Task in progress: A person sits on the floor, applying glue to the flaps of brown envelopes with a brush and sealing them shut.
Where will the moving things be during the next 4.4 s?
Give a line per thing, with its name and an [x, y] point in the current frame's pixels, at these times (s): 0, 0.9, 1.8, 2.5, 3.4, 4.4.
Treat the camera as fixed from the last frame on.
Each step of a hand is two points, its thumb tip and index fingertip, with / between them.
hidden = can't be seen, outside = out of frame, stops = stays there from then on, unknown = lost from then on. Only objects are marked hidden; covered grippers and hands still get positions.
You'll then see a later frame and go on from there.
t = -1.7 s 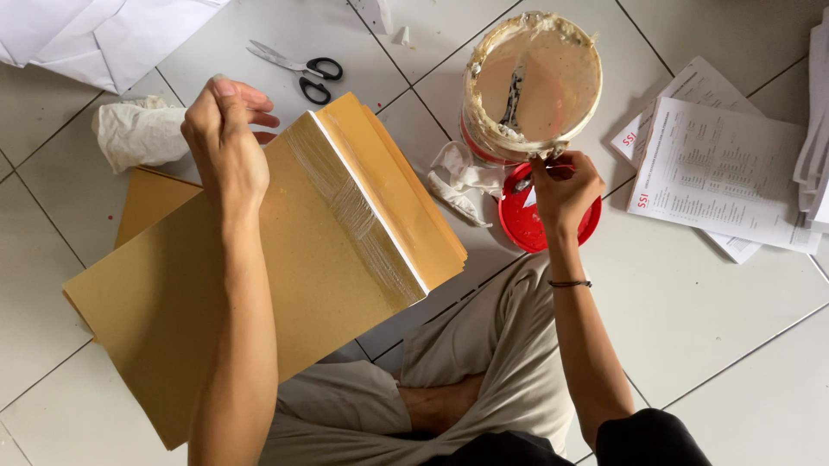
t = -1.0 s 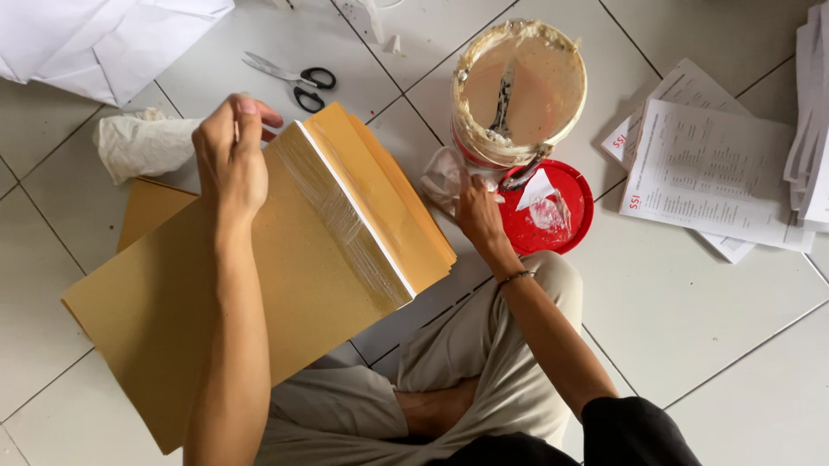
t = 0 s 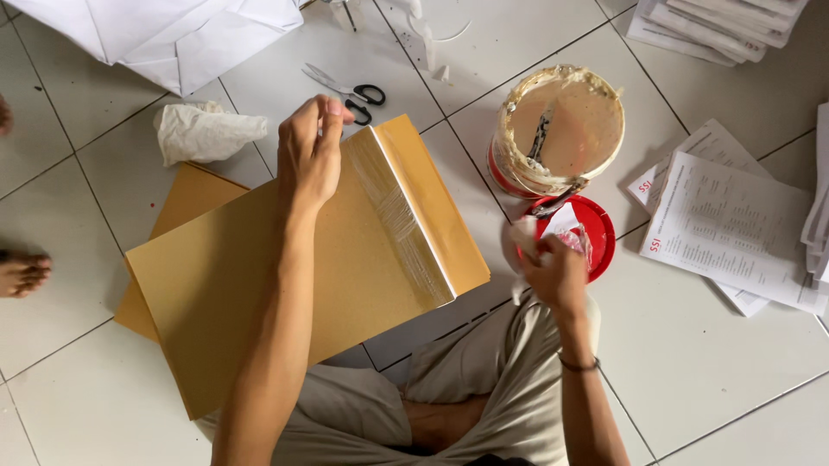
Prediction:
small white rag: [523, 246] [618, 343] stops
small white rag: hidden hidden hidden [495, 249] [409, 219] [425, 252]
brown envelope: [301, 265] [287, 282] [280, 283] [279, 280] [268, 280] [266, 288]
left hand: [330, 97]/[349, 124] [380, 195]/[382, 217] [407, 199]/[403, 230] [415, 238]/[403, 254] [417, 249]/[404, 268] [401, 215]/[394, 231]
right hand: [521, 259]/[536, 251] [449, 215]/[450, 197] [433, 249]/[435, 251] [504, 254]/[527, 227] [417, 214]/[406, 199] [425, 246]/[424, 230]

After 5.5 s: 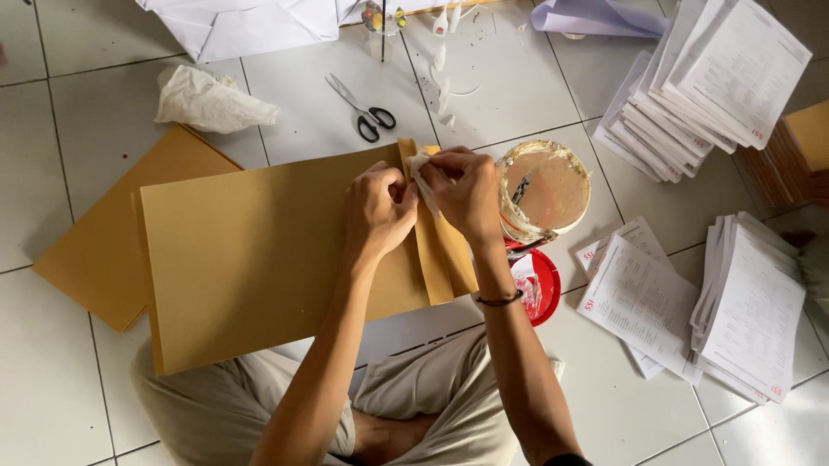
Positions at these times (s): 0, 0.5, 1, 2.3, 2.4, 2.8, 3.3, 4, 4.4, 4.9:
small white rag: [421, 175] [445, 136] [453, 232] [429, 164] [424, 151] [487, 187] [438, 180] [435, 226] [456, 303] [438, 255]
left hand: [413, 188]/[402, 204] [412, 185]/[403, 200] [406, 175]/[403, 189] [405, 175]/[401, 186] [407, 174]/[401, 185] [412, 177]/[404, 189] [417, 217]/[405, 225] stops
right hand: [425, 169]/[426, 158] [462, 120]/[461, 112] [442, 232]/[432, 215] [401, 128]/[402, 128] [397, 130]/[396, 131] [480, 181]/[491, 158] [435, 178]/[438, 162] [426, 220]/[421, 213] [449, 297]/[441, 289] [432, 254]/[427, 246]

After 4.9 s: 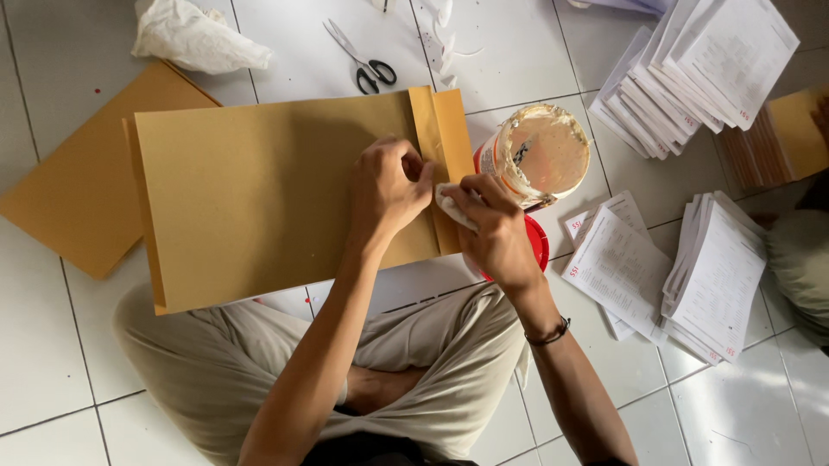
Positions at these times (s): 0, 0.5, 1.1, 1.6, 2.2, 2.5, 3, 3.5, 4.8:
small white rag: [453, 205] [461, 257] [425, 163] [455, 227] [431, 138] [440, 173] [444, 187] [413, 89] [419, 100]
left hand: [429, 167]/[419, 176] [392, 98]/[387, 112] [385, 48]/[374, 79] [388, 49]/[375, 85] [387, 52]/[375, 89] [389, 56]/[374, 105] [383, 41]/[370, 96] [381, 36]/[370, 92] [380, 30]/[361, 89]
right hand: [448, 203]/[442, 195] [464, 253]/[442, 247] [435, 154]/[411, 155] [458, 228]/[441, 214] [427, 139]/[411, 129] [428, 171]/[421, 164] [442, 188]/[425, 180] [403, 85]/[398, 73] [396, 101]/[403, 85]

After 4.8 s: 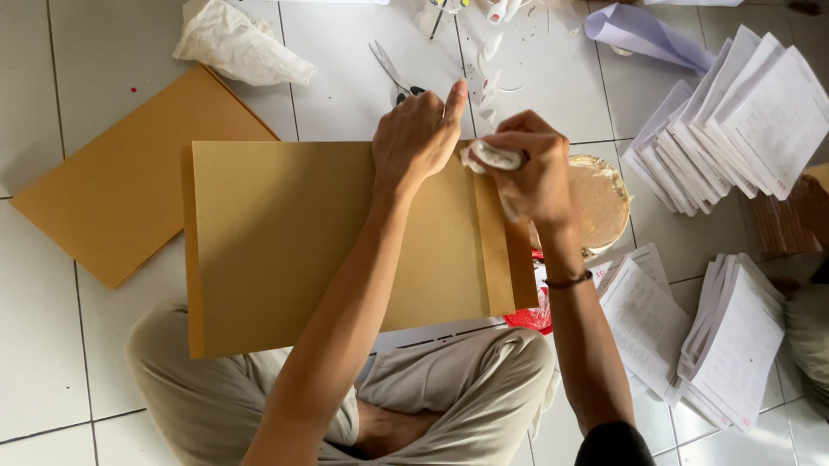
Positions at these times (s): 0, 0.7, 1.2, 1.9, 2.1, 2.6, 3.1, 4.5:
small white rag: [490, 157] [498, 236] [484, 183] [510, 252] [514, 255] [502, 173] [511, 258] [508, 181]
left hand: [460, 83]/[430, 138] [463, 85]/[429, 138] [465, 90]/[430, 142] [465, 88]/[428, 140] [465, 92]/[429, 141] [473, 95]/[433, 146] [468, 95]/[431, 143] [484, 107]/[440, 140]
right hand: [466, 155]/[476, 140] [496, 245]/[495, 219] [481, 183]/[479, 174] [504, 236]/[505, 227] [524, 252]/[516, 243] [492, 163]/[492, 154] [499, 249]/[505, 244] [497, 190]/[506, 201]

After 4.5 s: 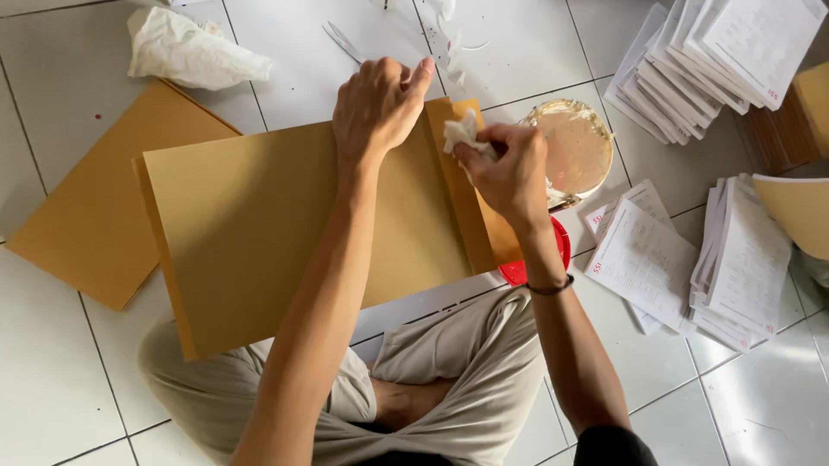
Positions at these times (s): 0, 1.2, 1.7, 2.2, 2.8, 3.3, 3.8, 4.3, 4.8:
small white rag: [465, 136] [467, 193] [475, 197] [452, 116] [508, 273] [458, 345] [457, 329] [446, 346] outside
brown envelope: [315, 224] [309, 225] [313, 224] [316, 223] [323, 236] [328, 251] [311, 217] [304, 258] outside
left hand: [427, 63]/[389, 106] [432, 73]/[401, 108] [429, 68]/[393, 115] [435, 72]/[404, 107] [485, 230]/[472, 225] [488, 193]/[470, 208] [461, 191]/[426, 111] [337, 149]/[319, 101] unknown
right hand: [456, 147]/[468, 157] [454, 183]/[482, 194] [461, 188]/[474, 192] [443, 99]/[454, 123] [511, 272]/[514, 272] [465, 338]/[464, 347] [465, 323]/[461, 326] [452, 338]/[451, 340] outside/[576, 370]

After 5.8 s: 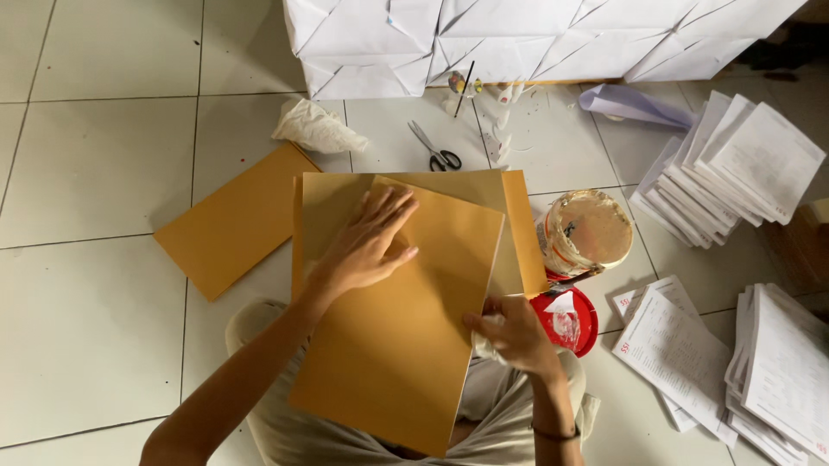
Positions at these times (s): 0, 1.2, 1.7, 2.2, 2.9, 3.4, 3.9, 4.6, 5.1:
small white rag: [487, 339] [444, 220] [490, 242] [438, 216] [432, 391] [514, 436] [521, 431] [504, 438] [497, 448]
brown envelope: [402, 315] [397, 279] [400, 281] [401, 281] [407, 294] [451, 330] [442, 352] [433, 356] [421, 360]
left hand: [414, 253]/[418, 202] [423, 245]/[413, 186] [426, 248]/[408, 187] [430, 247]/[411, 187] [433, 244]/[439, 198] [468, 257]/[445, 249] [388, 277]/[383, 281] [371, 307]/[350, 273] [373, 378]/[374, 353]
right hand: [458, 322]/[471, 329] [441, 215]/[443, 210] [487, 235]/[492, 234] [434, 206]/[441, 204] [429, 351]/[430, 362] [493, 388]/[505, 405] [496, 390]/[489, 396] [480, 394]/[476, 407] [470, 404]/[461, 409]

